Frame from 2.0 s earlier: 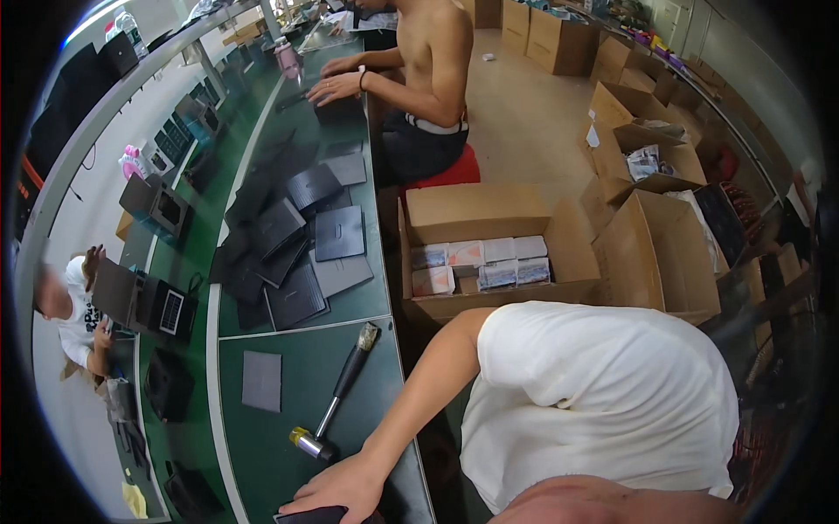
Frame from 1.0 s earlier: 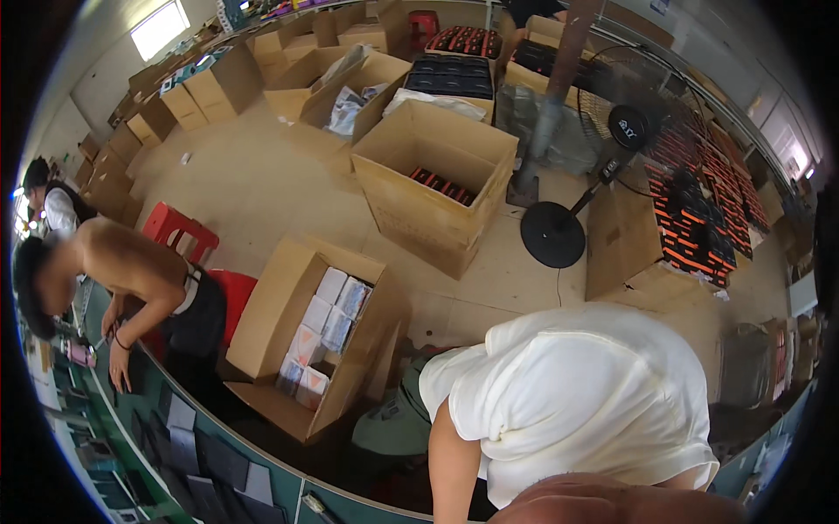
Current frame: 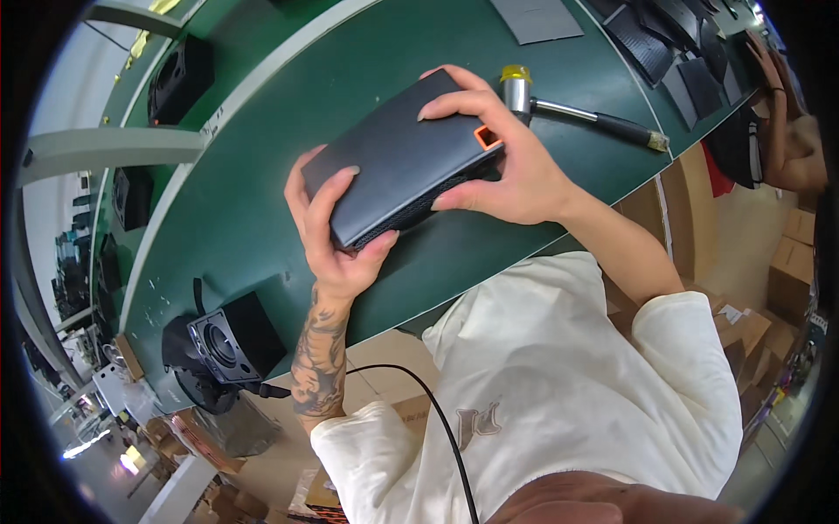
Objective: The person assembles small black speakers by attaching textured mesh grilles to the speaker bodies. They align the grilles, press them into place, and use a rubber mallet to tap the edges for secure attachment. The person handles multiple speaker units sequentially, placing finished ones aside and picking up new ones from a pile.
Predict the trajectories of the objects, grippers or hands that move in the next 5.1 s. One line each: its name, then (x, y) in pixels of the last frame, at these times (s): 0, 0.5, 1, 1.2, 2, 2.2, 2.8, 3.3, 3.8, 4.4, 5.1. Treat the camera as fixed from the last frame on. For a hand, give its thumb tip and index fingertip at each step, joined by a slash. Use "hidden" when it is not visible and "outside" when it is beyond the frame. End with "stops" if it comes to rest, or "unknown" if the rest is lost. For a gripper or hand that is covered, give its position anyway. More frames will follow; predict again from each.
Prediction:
black speaker with orange tab: (400, 160) (392, 161) (394, 160) (392, 162) (393, 159) (395, 164) (371, 167) (376, 152) (367, 142) (373, 142) (378, 155)
left hand: (404, 230)/(346, 164) (387, 229)/(325, 146) (372, 223)/(331, 153) (363, 224)/(324, 151) (392, 224)/(313, 156) (403, 224)/(325, 154) (353, 225)/(317, 175) (355, 205)/(326, 172) (371, 207)/(307, 152) (375, 203)/(308, 149) (378, 212)/(305, 164)
right hand: (440, 208)/(425, 115) (431, 193)/(424, 91) (425, 201)/(423, 104) (426, 206)/(408, 115) (440, 203)/(410, 120) (433, 201)/(416, 107) (406, 221)/(392, 141) (428, 199)/(412, 95) (399, 163)/(419, 66) (410, 166)/(437, 61) (419, 184)/(451, 62)

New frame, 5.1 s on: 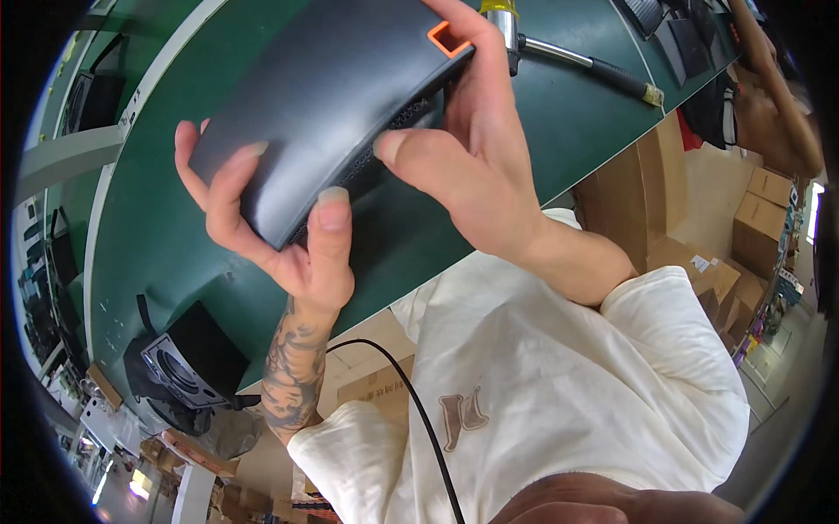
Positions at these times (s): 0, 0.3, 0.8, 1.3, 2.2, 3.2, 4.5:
black speaker with orange tab: (328, 115) (331, 105) (329, 113) (330, 127) (328, 111) (320, 112) (342, 100)
left hand: (335, 195)/(226, 143) (331, 193)/(230, 127) (330, 190)/(235, 122) (340, 190)/(231, 129) (356, 179)/(248, 144) (341, 181)/(234, 142) (355, 166)/(261, 104)
right hand: (394, 153)/outside (410, 126)/outside (391, 151)/(326, 32) (387, 191)/(280, 40) (389, 139)/outside (382, 148)/outside (401, 133)/(341, 23)

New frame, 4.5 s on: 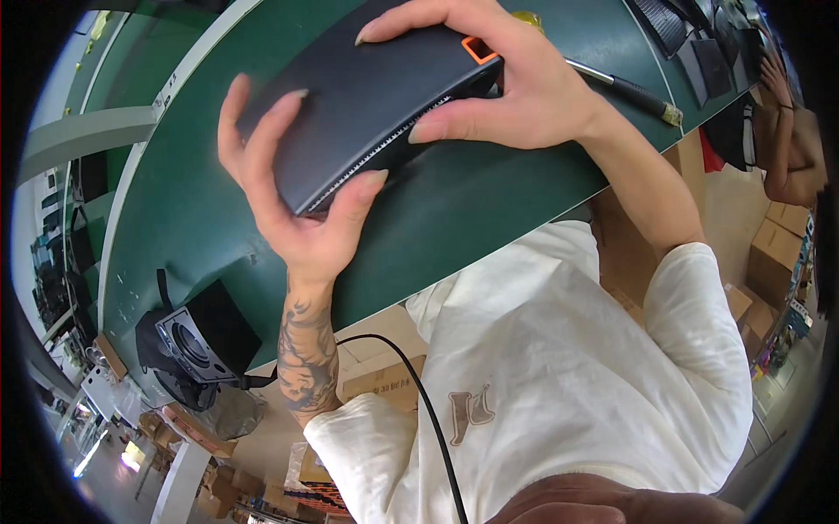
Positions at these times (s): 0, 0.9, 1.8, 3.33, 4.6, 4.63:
black speaker with orange tab: (374, 102) (330, 82) (324, 98) (340, 84) (334, 96) (335, 96)
rubber mallet with yellow tip: (600, 76) (575, 59) (179, 108) (284, 95) outside outside
left hand: (382, 163)/(298, 99) (283, 96)/(239, 73) (296, 95)/(257, 62) (229, 117)/(243, 75) (346, 143)/(298, 80) (347, 143)/(299, 81)
right hand: (426, 136)/(376, 31) (571, 61)/(551, 28) (253, 42)/(248, 40) (355, 60)/(326, 41) (480, 26)/outside (486, 34)/outside

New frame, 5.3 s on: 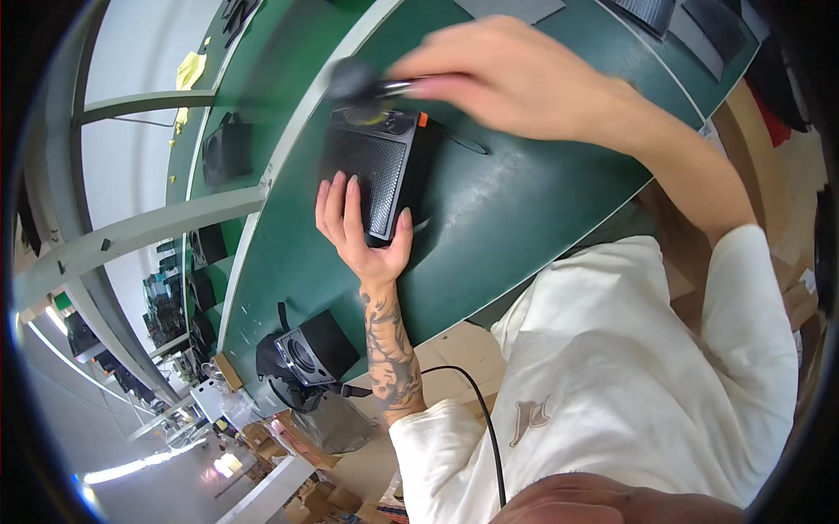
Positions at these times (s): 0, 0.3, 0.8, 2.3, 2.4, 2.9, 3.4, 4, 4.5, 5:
black speaker with orange tab: (374, 173) (344, 180) (271, 54) (195, 237) (195, 237) hidden hidden hidden hidden hidden
rubber mallet with yellow tip: (419, 86) (570, 118) (576, 113) stops
black speaker with exposed cone: (227, 149) (227, 149) hidden (301, 261) (300, 262) (282, 274) stops
black speaker with orange tab: hidden (256, 101) (256, 101) (256, 101) (256, 101) (256, 101) (255, 121) (455, 225) (445, 251) (445, 251)
black mesh grille: (511, 7) (511, 7) (511, 7) (511, 7) (511, 7) (511, 7) (511, 7) (503, 4) (472, 94) (363, 160)
left hand: (403, 208)/(350, 178) (338, 193)/(279, 174) (262, 4)/(243, 18) (308, 261)/(279, 223) (305, 263)/(277, 227) (247, 99)/(220, 86) (250, 122)/(220, 86) (469, 286)/(464, 214) (423, 249)/(337, 181) (324, 214)/(312, 175)
right hand: (429, 95)/(413, 80) (551, 135)/(539, 118) (558, 221)/(545, 204) (577, 190)/(563, 186) (578, 189)/(565, 185) (583, 206)/(565, 198) (562, 201)/(540, 188) (523, 22)/outside (487, 108)/(440, 76) (419, 173)/(370, 135)

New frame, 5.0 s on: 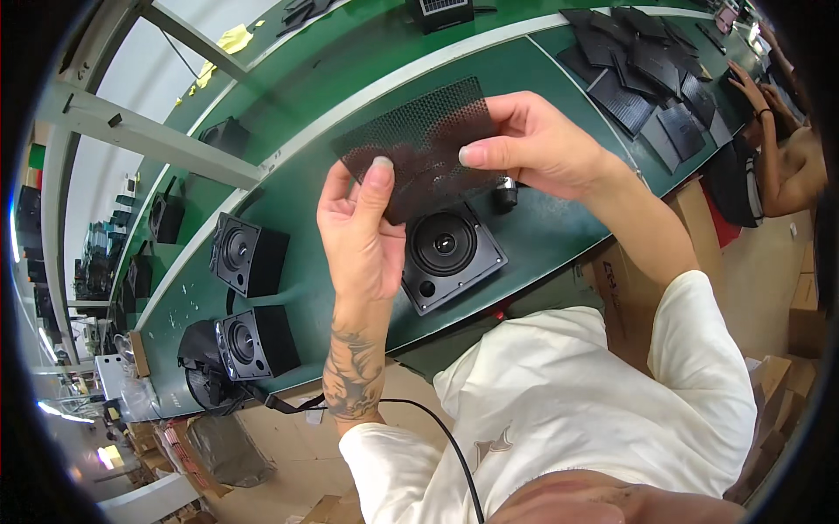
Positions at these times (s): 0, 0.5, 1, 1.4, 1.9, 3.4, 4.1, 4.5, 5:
black speaker with orange tab: (446, 249) (446, 249) (446, 249) (446, 249) (430, 249) (417, 233) (426, 225) (405, 188) (416, 188)
black mesh grille: (417, 148) (418, 164) (403, 206) (458, 249) (450, 246) (438, 243) (434, 225) (433, 221) (431, 217)
left hand: (379, 169)/(373, 142) (377, 179)/(384, 163) (354, 210)/(376, 179) (352, 276)/(375, 260) (404, 268)/(409, 265) (383, 234)/(393, 267) (425, 253)/(355, 183) (414, 255)/(298, 214) (414, 236)/(329, 169)
right hand: (468, 162)/(431, 131) (465, 161)/(426, 142) (439, 226)/(380, 171) (496, 301)/(432, 246) (487, 296)/(428, 248) (483, 291)/(456, 282) (475, 252)/(449, 164) (464, 235)/(462, 130) (445, 198)/(448, 136)

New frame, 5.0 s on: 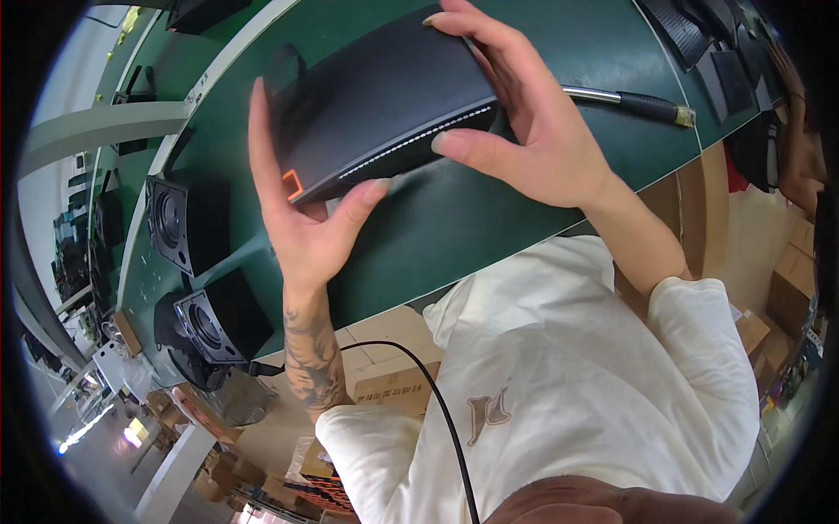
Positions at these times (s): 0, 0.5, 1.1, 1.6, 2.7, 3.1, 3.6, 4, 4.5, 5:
rubber mallet with yellow tip: (603, 96) (603, 96) (522, 22) (520, 55) (447, 83) (512, 66) (576, 60) (501, 18) (581, 43) (632, 99)
black speaker with orange tab: (387, 111) (383, 120) (361, 102) (370, 98) (369, 101) (361, 102) (361, 102) (368, 107) (373, 102) (391, 67)
black mesh grille: (413, 148) (389, 115) (371, 91) (382, 84) (379, 80) (371, 83) (373, 85) (362, 100) (356, 96) (355, 89)
left hand: (387, 179)/(247, 95) (316, 140)/(273, 103) (288, 86)/(285, 78) (296, 72)/(294, 68) (298, 73)/(295, 63) (293, 72)/(291, 68) (247, 105)/(237, 90) (327, 123)/(304, 73) (321, 121)/(298, 70) (377, 152)/(354, 27)
right hand: (436, 123)/(442, 20) (413, 80)/(402, 16) (530, 40)/(499, 8) (517, 58)/(497, 31) (464, 101)/(426, 73) (515, 76)/(494, 50) (560, 62)/(547, 37) (506, 32)/(484, 11) (576, 51)/(563, 29) (606, 151)/(606, 129)

